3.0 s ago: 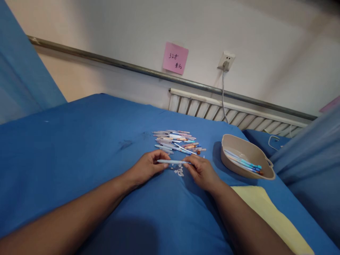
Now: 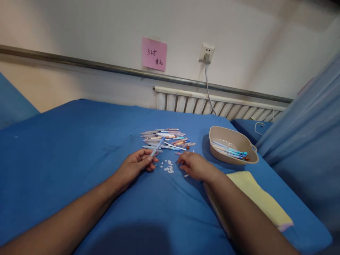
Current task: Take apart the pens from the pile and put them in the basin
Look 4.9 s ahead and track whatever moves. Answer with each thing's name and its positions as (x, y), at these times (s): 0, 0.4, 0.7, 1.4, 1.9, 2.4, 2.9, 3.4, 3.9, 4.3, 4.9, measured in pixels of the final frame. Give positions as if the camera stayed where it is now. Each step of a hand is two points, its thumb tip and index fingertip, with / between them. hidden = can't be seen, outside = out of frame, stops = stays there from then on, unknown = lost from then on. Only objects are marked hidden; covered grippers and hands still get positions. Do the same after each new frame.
light blue pen: (156, 149) (155, 148) (158, 153) (164, 161) (164, 162) (165, 162) (164, 159) (160, 156) (162, 157) (164, 159) (166, 159)
small blue pen cap: (179, 165) (179, 165) (179, 165) (179, 165) (179, 165) (179, 165) (179, 165) (179, 165) (178, 165) (181, 146) (180, 147)
small white pen plunger: (186, 176) (184, 170) (182, 165) (178, 154) (176, 156) (176, 155) hidden hidden hidden hidden hidden
left hand: (156, 157)/(155, 155) (154, 157)/(154, 155) (156, 161)/(155, 160) (159, 169)/(161, 168) (160, 169)/(162, 168) (160, 169)/(162, 169) (160, 166)/(162, 169) (158, 162)/(160, 164) (159, 163)/(160, 167) (160, 166)/(161, 169) (160, 166)/(162, 171)
right hand: (183, 167)/(179, 165) (189, 176)/(188, 176) (183, 169)/(182, 170) (180, 154)/(177, 155) (178, 156)/(178, 157) (177, 153)/(180, 156) (187, 145)/(187, 150) (189, 156)/(187, 158) (180, 166)/(177, 165) (184, 147)/(182, 143) (182, 149)/(180, 144)

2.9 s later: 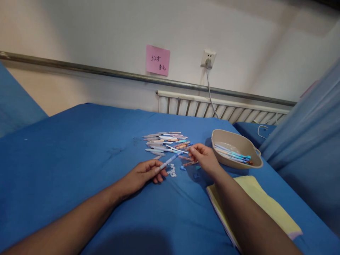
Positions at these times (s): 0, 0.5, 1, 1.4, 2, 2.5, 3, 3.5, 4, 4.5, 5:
light blue pen: (168, 162) (164, 159) (165, 160) (168, 162) (170, 162) (170, 163) (169, 164) (168, 166) (168, 162) (169, 164) (170, 152)
small blue pen cap: (183, 168) (183, 168) (181, 168) (185, 149) (184, 151) (184, 151) (182, 153) (181, 155) (181, 151) (182, 154) (183, 139)
left hand: (164, 169)/(166, 172) (162, 165)/(164, 168) (163, 166)/(163, 170) (164, 169)/(165, 172) (164, 170)/(166, 174) (164, 170)/(167, 174) (164, 170)/(167, 174) (165, 174)/(166, 174) (164, 171)/(164, 173) (165, 172)/(164, 173) (169, 161)/(168, 160)
right hand: (190, 148)/(190, 153) (192, 160)/(190, 162) (183, 169)/(180, 168) (188, 150)/(185, 146) (186, 152)/(184, 147) (186, 152)/(183, 147) (184, 154)/(182, 149) (180, 157)/(180, 151) (177, 160)/(177, 148) (182, 151)/(181, 152) (179, 151)/(178, 155)

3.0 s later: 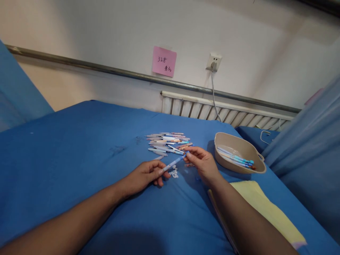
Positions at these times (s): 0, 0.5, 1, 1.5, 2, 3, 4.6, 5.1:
light blue pen: (172, 164) (171, 166) (172, 162) (172, 164) (173, 152) hidden hidden hidden
small blue pen cap: (186, 154) (185, 155) (185, 152) (186, 154) (188, 140) hidden hidden hidden
left hand: (167, 170)/(169, 174) (168, 174)/(168, 174) (167, 171)/(167, 173) (168, 172)/(166, 173) (173, 161)/(171, 160) (232, 149)/(231, 149) unknown
right hand: (187, 155)/(185, 150) (184, 157)/(183, 152) (181, 160)/(181, 149) (185, 152)/(185, 153) (183, 151)/(181, 156) (178, 161)/(170, 151) (198, 148)/(195, 153) (191, 155)/(190, 155)

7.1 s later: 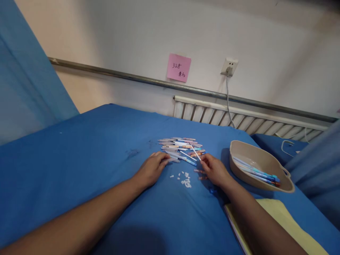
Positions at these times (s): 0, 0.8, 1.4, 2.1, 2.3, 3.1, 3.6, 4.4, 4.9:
white ink refill: (195, 153) (194, 160) (194, 159) (191, 162) (188, 168) (203, 159) (199, 162) (200, 163) (201, 161)
translucent gray pen grip: (171, 160) (169, 161) (171, 162) (170, 164) (177, 171) (173, 162) (173, 170) stops
left hand: (170, 161)/(172, 161) (171, 162)/(173, 160) (172, 163)/(174, 162) (174, 164)/(174, 164) (178, 172)/(177, 174) (175, 164)/(175, 164) (175, 163)/(174, 165) (158, 147)/(158, 146) (170, 156)/(175, 155)
right hand: (202, 163)/(200, 164) (204, 158)/(204, 160) (205, 156)/(205, 158) (203, 158)/(202, 160) (195, 166)/(195, 167) (211, 155)/(212, 158) (203, 160)/(200, 159) (207, 165)/(202, 161) (206, 165)/(201, 161)

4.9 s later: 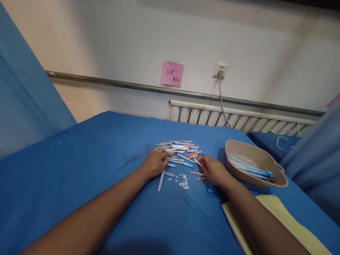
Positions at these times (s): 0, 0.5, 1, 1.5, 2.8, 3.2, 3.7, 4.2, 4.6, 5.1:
white ink refill: (198, 162) (193, 159) (193, 158) (192, 158) (181, 174) (177, 177) (178, 177) (179, 176) (180, 176) (180, 179)
translucent pinkish pen grip: hidden hidden hidden (162, 151) (163, 172) (166, 176) (161, 174) (155, 170) (159, 175) (165, 182)
left hand: (168, 160)/(172, 158) (172, 155)/(175, 155) (177, 155)/(177, 155) (162, 150)/(162, 153) (169, 174)/(168, 173) (171, 177)/(170, 178) (172, 179)/(170, 176) (169, 176)/(170, 167) (167, 173)/(171, 174) (167, 176)/(173, 175)
right hand: (203, 166)/(199, 163) (197, 164)/(194, 163) (197, 164)/(194, 163) (196, 164)/(193, 163) (187, 175)/(185, 177) (184, 180)/(181, 181) (183, 189)/(170, 178) (184, 184)/(175, 174) (185, 180)/(177, 173) (183, 183)/(176, 177)

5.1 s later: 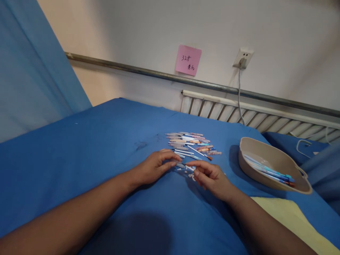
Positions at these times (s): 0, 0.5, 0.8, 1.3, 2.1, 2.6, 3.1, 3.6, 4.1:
white ink refill: (190, 168) (188, 179) (193, 184) (186, 155) (167, 136) (174, 141) (173, 147) (174, 147) (176, 147)
pale blue pen grip: (161, 163) (161, 163) (161, 163) (160, 162) (159, 160) (165, 164) (184, 165) (188, 166) (188, 166)
translucent pinkish pen grip: (175, 169) (181, 176) (188, 183) (179, 162) (160, 145) (167, 149) (167, 159) stops
left hand: (177, 164)/(184, 164) (188, 181)/(195, 181) (192, 187)/(199, 192) (183, 162)/(186, 162) (165, 145)/(166, 142) (171, 151)/(172, 147) (173, 152)/(174, 153) (174, 154)/(175, 153) (175, 154)/(175, 154)
right hand: (194, 173)/(186, 166) (193, 168)/(187, 166) (196, 169)/(185, 161) (214, 147)/(214, 149) (156, 179)/(157, 172) (173, 173)/(170, 169) (193, 165)/(193, 165) (217, 152)/(216, 154) (209, 166)/(207, 164)

